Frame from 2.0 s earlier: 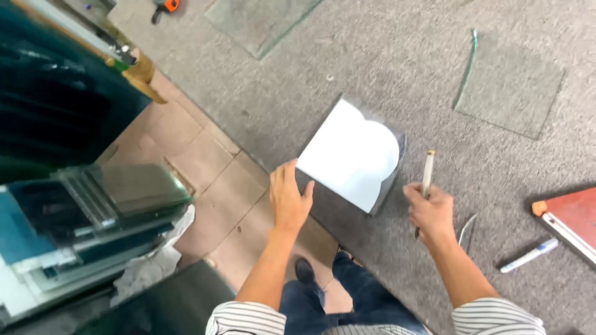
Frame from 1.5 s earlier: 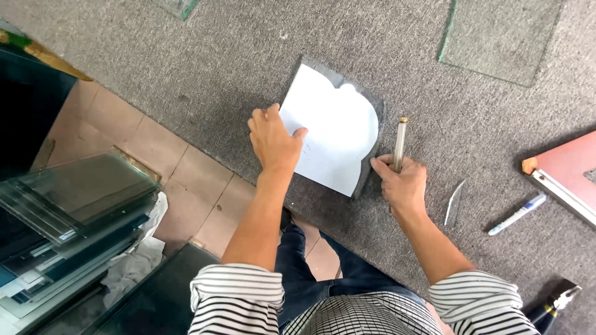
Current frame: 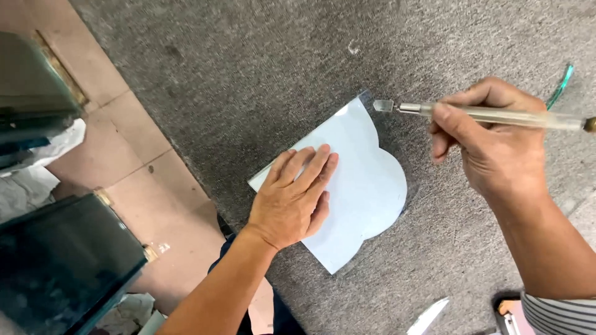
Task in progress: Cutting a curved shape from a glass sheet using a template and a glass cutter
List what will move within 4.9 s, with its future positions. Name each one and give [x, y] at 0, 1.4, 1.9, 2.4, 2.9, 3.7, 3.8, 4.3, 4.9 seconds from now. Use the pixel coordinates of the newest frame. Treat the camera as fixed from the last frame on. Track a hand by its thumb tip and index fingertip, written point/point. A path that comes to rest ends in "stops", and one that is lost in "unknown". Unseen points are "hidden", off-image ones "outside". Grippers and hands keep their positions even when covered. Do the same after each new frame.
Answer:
glass cutter with brass end: [486, 115] [440, 122] [432, 128] [429, 129] [432, 133] [438, 144] [438, 146] [442, 154] [443, 170]
right hand: [434, 108]/[444, 110] [392, 107]/[405, 119] [392, 109]/[407, 125] [391, 111]/[410, 125] [395, 116]/[416, 126] [401, 126]/[421, 136] [399, 126]/[422, 138] [403, 132]/[428, 147] [407, 146]/[428, 161]

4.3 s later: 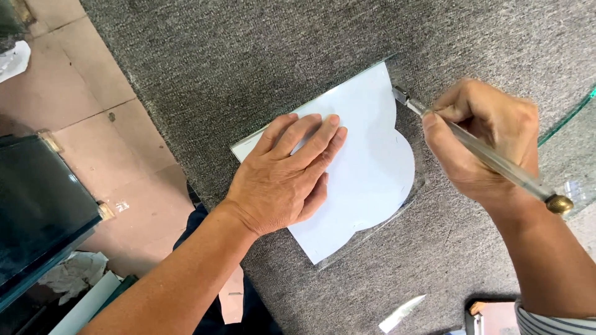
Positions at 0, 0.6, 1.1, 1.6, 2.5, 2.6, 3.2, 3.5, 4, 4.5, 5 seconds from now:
glass cutter with brass end: [481, 149] [475, 168] [466, 180] [468, 187] [473, 191] [474, 191] [489, 175] [486, 172] [491, 178] [499, 195] [497, 215]
right hand: [435, 115]/[465, 137] [435, 133]/[459, 154] [431, 141]/[447, 167] [429, 148]/[450, 172] [431, 151]/[452, 176] [431, 153]/[455, 176] [439, 153]/[463, 171] [440, 153]/[463, 163] [444, 160]/[470, 172] [450, 170]/[478, 187] [452, 184]/[490, 206]

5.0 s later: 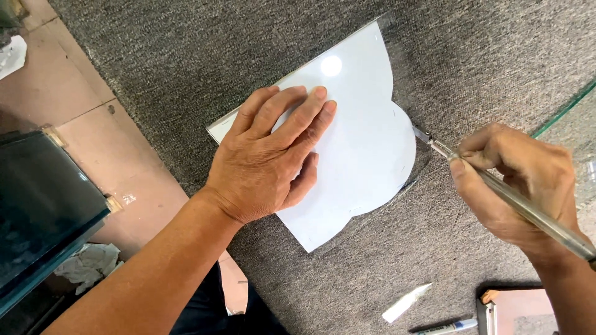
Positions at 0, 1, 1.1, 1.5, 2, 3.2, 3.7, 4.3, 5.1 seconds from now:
glass cutter with brass end: [508, 195] [491, 232] [487, 236] [474, 248] [458, 263] [408, 287] [387, 294] [371, 294] [346, 300]
clear glass sheet with trimmed corner: [323, 135] [327, 132] [328, 132] [330, 134] [335, 131] [350, 140] [348, 140] [348, 140] [349, 135]
left hand: [311, 153]/[333, 104] [314, 151]/[335, 105] [314, 150]/[336, 104] [317, 151]/[336, 105] [317, 153]/[334, 105] [298, 155]/[331, 111] [260, 156]/[317, 118] [268, 150]/[320, 117] [273, 141]/[321, 114]
right hand: [456, 162]/[499, 184] [449, 186]/[471, 216] [449, 188]/[466, 214] [440, 203]/[459, 232] [430, 216]/[443, 244] [400, 235]/[400, 257] [386, 246]/[381, 260] [378, 250]/[377, 274] [356, 258]/[350, 275]

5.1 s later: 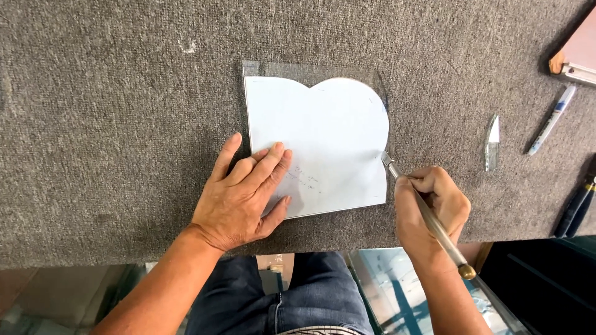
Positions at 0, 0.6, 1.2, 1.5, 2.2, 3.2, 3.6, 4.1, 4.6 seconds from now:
glass cutter with brass end: [427, 215] [440, 216] [444, 221] [443, 225] [442, 244] [426, 263] [422, 185] [416, 171] [422, 167]
clear glass sheet with trimmed corner: [317, 140] [319, 142] [319, 140] [318, 142] [318, 142] [322, 151] [324, 158] [334, 162] [346, 160]
left hand: [289, 195]/[290, 153] [288, 198]/[290, 154] [288, 197]/[290, 156] [289, 197]/[291, 155] [289, 197]/[291, 155] [290, 201]/[290, 158] [278, 206]/[248, 178] [277, 199]/[251, 177] [275, 198]/[256, 181]
right hand: [408, 184]/[414, 200] [409, 187]/[432, 205] [411, 193]/[434, 207] [413, 197]/[435, 213] [412, 211]/[437, 230] [403, 237]/[415, 251] [413, 202]/[398, 184] [391, 178]/[397, 192] [395, 198]/[416, 187]

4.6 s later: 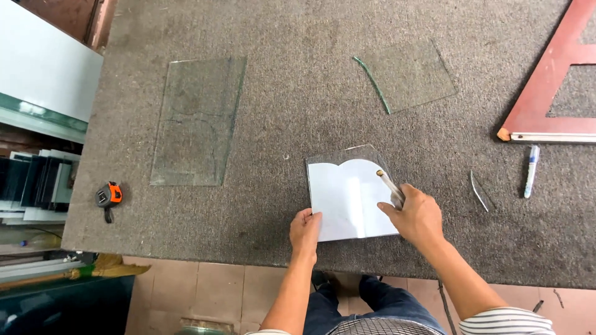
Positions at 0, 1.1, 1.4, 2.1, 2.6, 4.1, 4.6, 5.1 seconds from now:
glass cutter with brass end: [395, 191] [452, 299] [392, 313] outside outside [381, 329] stops
clear glass sheet with trimmed corner: [354, 193] [409, 245] [379, 253] [376, 257] [382, 261] stops
white scalloped paper template: [351, 200] [289, 170] [273, 164] stops
left hand: [320, 215]/[312, 213] [257, 166]/[245, 159] [353, 207]/[344, 186] [383, 237]/[380, 209] [387, 267]/[402, 251] stops
right hand: [383, 209]/[399, 205] [437, 279]/[433, 281] [384, 294]/[380, 298] outside outside outside/[386, 316] stops

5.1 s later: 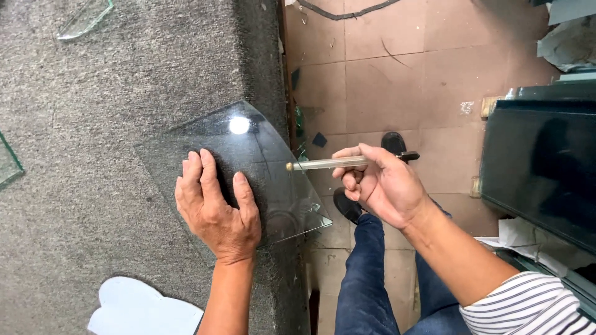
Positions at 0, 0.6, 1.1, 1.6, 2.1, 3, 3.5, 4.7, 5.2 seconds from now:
glass cutter with brass end: [352, 162] [360, 156] [358, 166] [356, 158] [356, 158] [371, 190] [375, 184] [323, 275] [402, 200]
clear glass sheet with trimmed corner: [233, 181] [219, 195] [218, 195] [219, 188] [219, 184] [224, 183] [221, 193] [240, 223] [234, 227]
left hand: [239, 175]/[206, 152] [240, 182]/[195, 164] [240, 182]/[197, 165] [238, 177]/[196, 157] [239, 176]/[199, 155] [241, 176]/[201, 155] [239, 180]/[195, 159] [237, 217]/[218, 190] [241, 218]/[220, 191]
right hand: [364, 148]/[335, 153] [376, 139]/[355, 145] [373, 150]/[355, 163] [367, 139]/[348, 157] [369, 139]/[347, 155] [386, 170]/[365, 185] [358, 157]/[342, 160] [295, 266]/[297, 276] [426, 175]/[386, 196]

